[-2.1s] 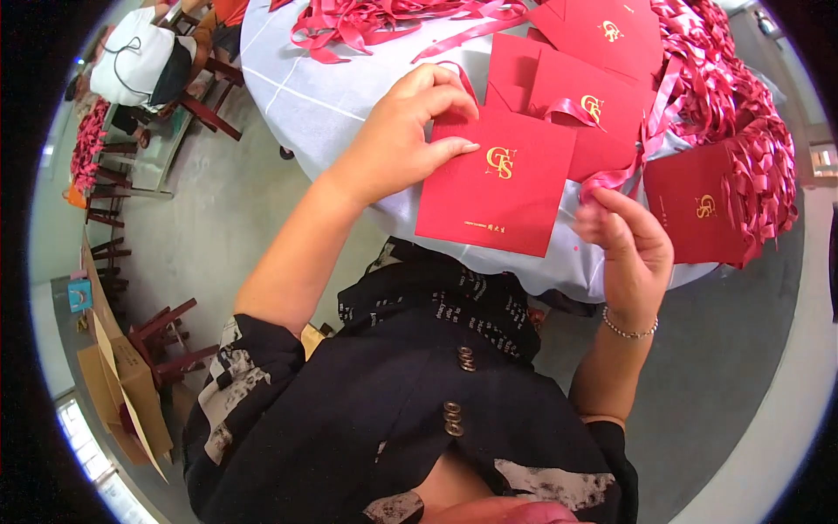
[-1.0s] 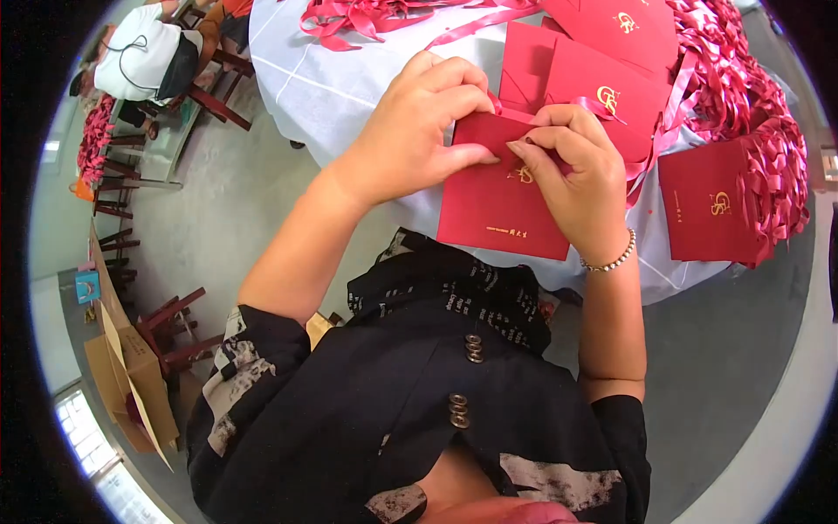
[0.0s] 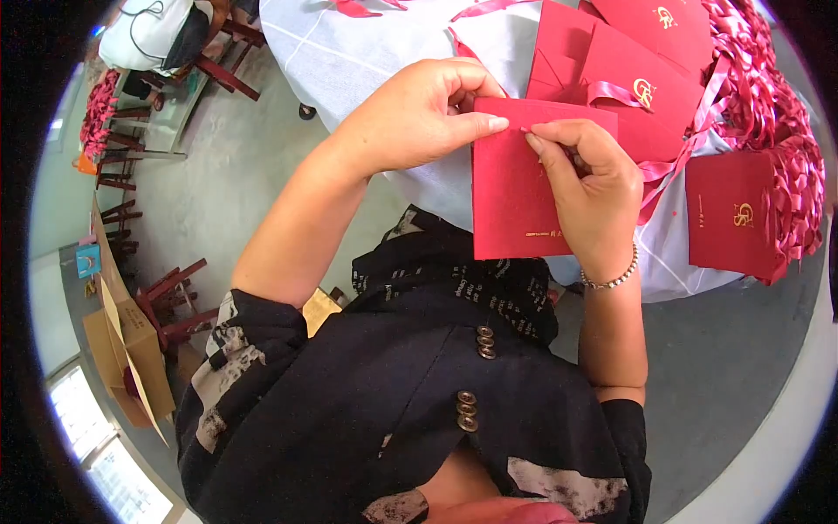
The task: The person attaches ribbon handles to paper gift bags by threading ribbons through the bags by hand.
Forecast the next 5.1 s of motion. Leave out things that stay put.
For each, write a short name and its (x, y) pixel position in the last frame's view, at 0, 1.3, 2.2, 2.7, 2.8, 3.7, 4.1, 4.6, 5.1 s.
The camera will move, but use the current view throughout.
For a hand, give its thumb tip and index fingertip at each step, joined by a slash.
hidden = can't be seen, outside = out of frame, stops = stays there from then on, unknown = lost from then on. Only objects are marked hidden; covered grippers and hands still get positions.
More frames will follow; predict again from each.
red paper gift bag with gold logo: (537, 179) (538, 186) (557, 195) (550, 178) (557, 180) (536, 185) (530, 204) (528, 219) (522, 226)
pink satin ribbon: (655, 178) (655, 187) (579, 219) (561, 158) (575, 170) (600, 204) (597, 186) (538, 208) (535, 222)
left hand: (499, 131)/(502, 118) (497, 138)/(507, 116) (516, 151)/(519, 136) (478, 127)/(479, 95) (492, 103)/(495, 74) (564, 128)/(546, 121) (550, 144)/(546, 132) (546, 174)/(549, 148) (541, 185)/(548, 145)
right hand: (536, 142)/(542, 134) (534, 145)/(534, 132) (538, 122)/(555, 116) (594, 141)/(610, 132) (624, 171)/(638, 166) (604, 194)/(581, 167) (678, 219)/(670, 195) (588, 196)/(590, 191) (586, 185)/(589, 178)

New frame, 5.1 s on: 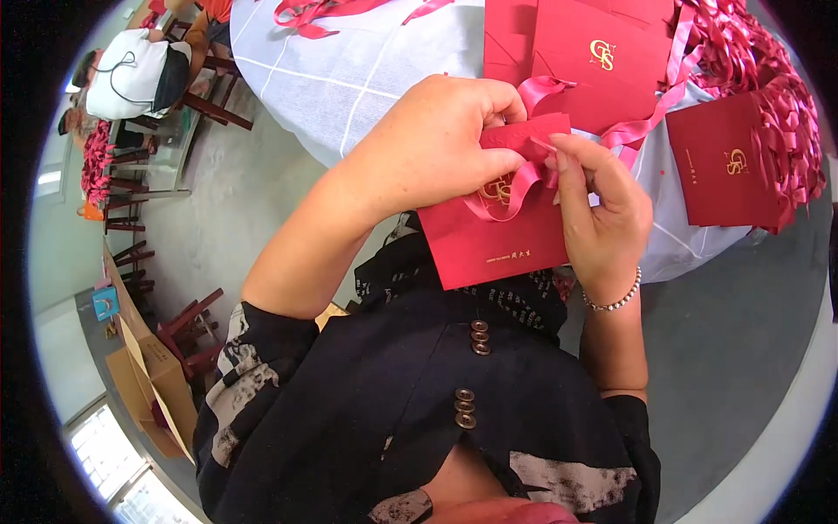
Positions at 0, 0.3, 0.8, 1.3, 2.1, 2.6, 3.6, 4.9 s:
red paper gift bag with gold logo: (498, 210) (496, 210) (499, 213) (498, 212) (492, 243) (493, 263) (520, 238) (533, 269)
pink satin ribbon: (511, 203) (517, 207) (520, 204) (517, 198) (516, 235) (512, 272) (517, 257) (554, 216)
left hand: (510, 165)/(511, 124) (509, 163)/(513, 124) (509, 157)/(508, 130) (507, 152)/(507, 129) (508, 196)/(512, 173) (498, 226)/(503, 209) (491, 242)/(509, 228) (495, 291)/(500, 277)
right hand: (556, 157)/(558, 150) (547, 161)/(552, 152) (547, 149)/(554, 150) (539, 144)/(548, 148) (542, 188)/(556, 189) (534, 238)/(545, 232) (533, 235)/(546, 212) (599, 157)/(586, 132)

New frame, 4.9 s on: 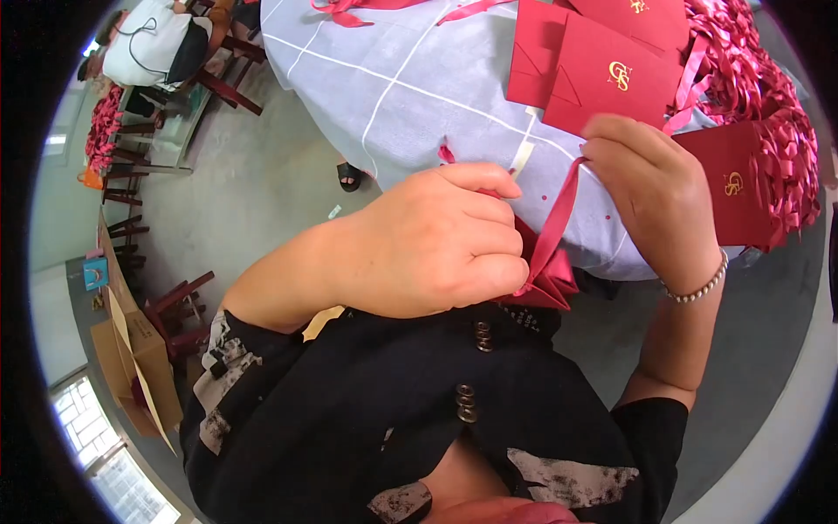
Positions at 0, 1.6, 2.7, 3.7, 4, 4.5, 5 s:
red paper gift bag with gold logo: (537, 269) (701, 252) (720, 189) stops
pink satin ribbon: (555, 225) (728, 164) (751, 189) stops
red paper gift bag with gold logo: (611, 80) (611, 80) (598, 119) (529, 116) (509, 117) (515, 121) (541, 153)
pink satin ribbon: (680, 118) (680, 118) (680, 118) (641, 144) (613, 159) (623, 167) (578, 176)
left hand: (498, 288)/(504, 274) (683, 228)/(716, 221) (568, 81)/(565, 40) (494, 69)/(488, 64) (470, 86)/(460, 58) (474, 91)/(462, 59) (502, 117)/(505, 85)
right hand: (605, 170)/(595, 146) (693, 255)/(735, 214) (604, 198)/(619, 189) (634, 197)/(621, 168) (630, 205)/(632, 181) (637, 111)/(642, 114) (567, 113)/(571, 106)

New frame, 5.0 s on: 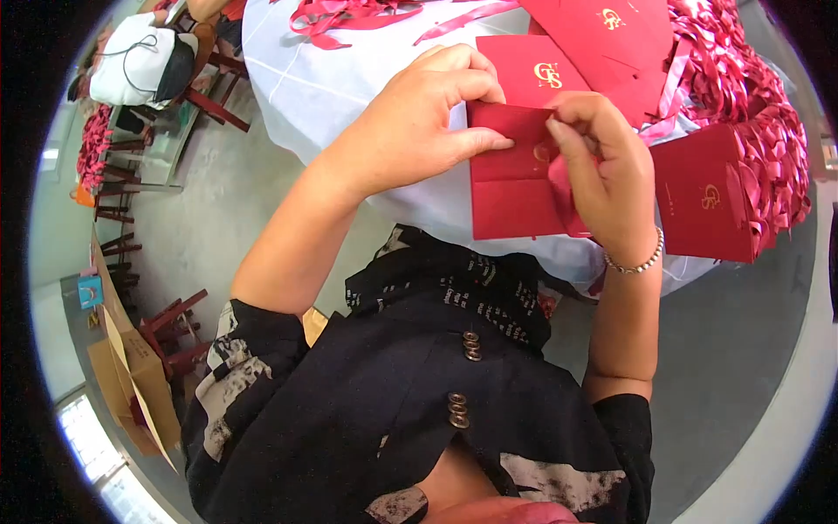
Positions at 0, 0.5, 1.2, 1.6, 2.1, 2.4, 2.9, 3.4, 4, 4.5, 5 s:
red paper gift bag with gold logo: (526, 170) (528, 175) (515, 179) (515, 175) (524, 190) (528, 201) (553, 212) (555, 235) (500, 175) (490, 177) (508, 186)
pink satin ribbon: (563, 190) (525, 139) (500, 132) (497, 138) (568, 235) (558, 222) (520, 210) (537, 197) (486, 175) (491, 182) (534, 206)
left hand: (487, 136)/(490, 104) (483, 144)/(485, 130) (486, 145)/(486, 136) (485, 150)/(485, 140) (493, 159)/(495, 140) (492, 163)/(496, 147) (500, 183)/(510, 169) (511, 210)/(516, 194) (460, 111)/(454, 89) (507, 128)/(492, 98) (508, 136)/(491, 122)
right hand: (551, 129)/(555, 122) (529, 146)/(529, 136) (513, 136)/(513, 136) (504, 141)/(506, 142) (527, 149)/(525, 113) (529, 166)/(535, 137) (534, 149)/(548, 139) (558, 84)/(574, 70) (526, 227)/(544, 221) (512, 219)/(524, 220) (607, 255)/(612, 246)

